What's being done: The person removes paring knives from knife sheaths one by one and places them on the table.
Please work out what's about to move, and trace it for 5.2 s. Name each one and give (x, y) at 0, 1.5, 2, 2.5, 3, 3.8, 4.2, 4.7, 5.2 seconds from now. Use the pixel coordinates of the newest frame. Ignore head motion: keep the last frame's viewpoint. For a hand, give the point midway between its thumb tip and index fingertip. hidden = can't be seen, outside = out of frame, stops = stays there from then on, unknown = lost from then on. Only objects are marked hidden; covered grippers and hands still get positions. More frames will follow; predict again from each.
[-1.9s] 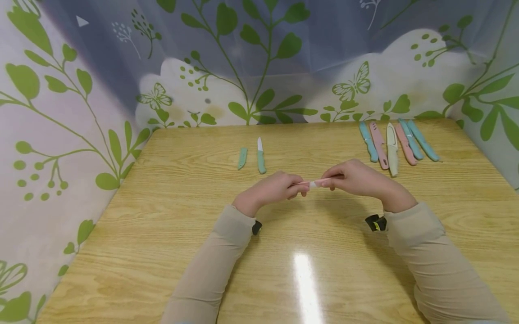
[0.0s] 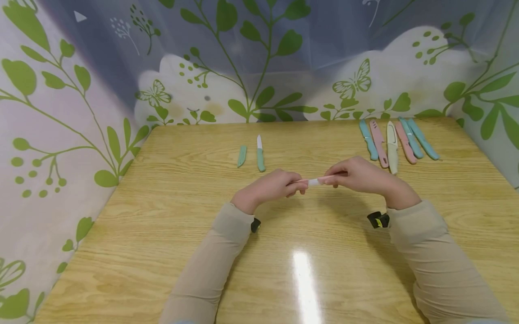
small pink paring knife with white blade: (321, 181) (325, 180) (326, 180) (327, 179) (328, 179) stops

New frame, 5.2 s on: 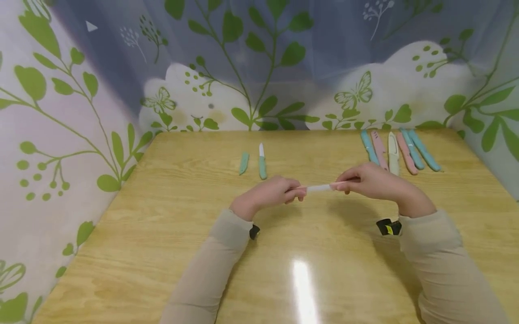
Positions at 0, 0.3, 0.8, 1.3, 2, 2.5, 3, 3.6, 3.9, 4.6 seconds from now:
small pink paring knife with white blade: (333, 186) (334, 186) (346, 181) (346, 176) (338, 160) (312, 147) (300, 150) (291, 156) stops
small pink knife sheath: (300, 189) (300, 189) (289, 184) (287, 183) (286, 173) (277, 158) (274, 157) hidden hidden hidden
left hand: (301, 195) (301, 195) (291, 188) (290, 188) (287, 173) (277, 157) (274, 161) (275, 156) stops
right hand: (330, 186) (331, 186) (343, 180) (343, 177) (335, 161) (310, 150) (299, 154) (288, 165) (289, 166) (293, 160)

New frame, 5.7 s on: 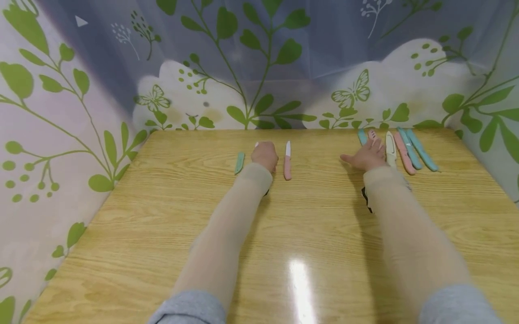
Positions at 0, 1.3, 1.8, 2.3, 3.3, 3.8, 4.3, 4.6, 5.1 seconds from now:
blue paring knife with white blade: (363, 139) hidden hidden (341, 139) (293, 188) (293, 187) (293, 191) stops
blue knife sheath: (362, 136) hidden hidden (328, 131) (292, 183) (293, 184) stops
left hand: (273, 156) (273, 156) (274, 155) (281, 136) (300, 176) (304, 183) (300, 192) stops

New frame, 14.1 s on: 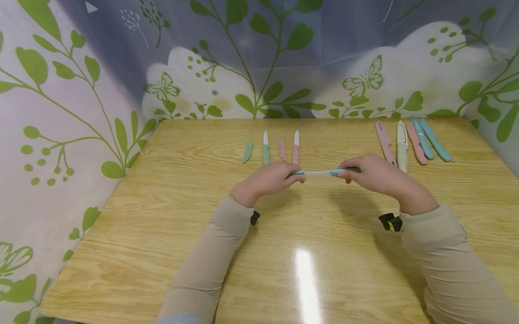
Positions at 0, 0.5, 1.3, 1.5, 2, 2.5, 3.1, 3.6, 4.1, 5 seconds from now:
blue paring knife with white blade: (332, 172) (336, 171) (341, 158) (339, 153) (333, 139) (332, 143) (329, 152) stops
blue knife sheath: (297, 173) (295, 172) (288, 166) (293, 161) (303, 145) (309, 153) (311, 161) stops
left hand: (299, 180) (297, 178) (293, 168) (295, 163) (304, 147) (309, 146) (308, 153) stops
right hand: (333, 175) (336, 174) (340, 159) (339, 153) (333, 142) (327, 149) (325, 156) (324, 158) (340, 142) (370, 154)

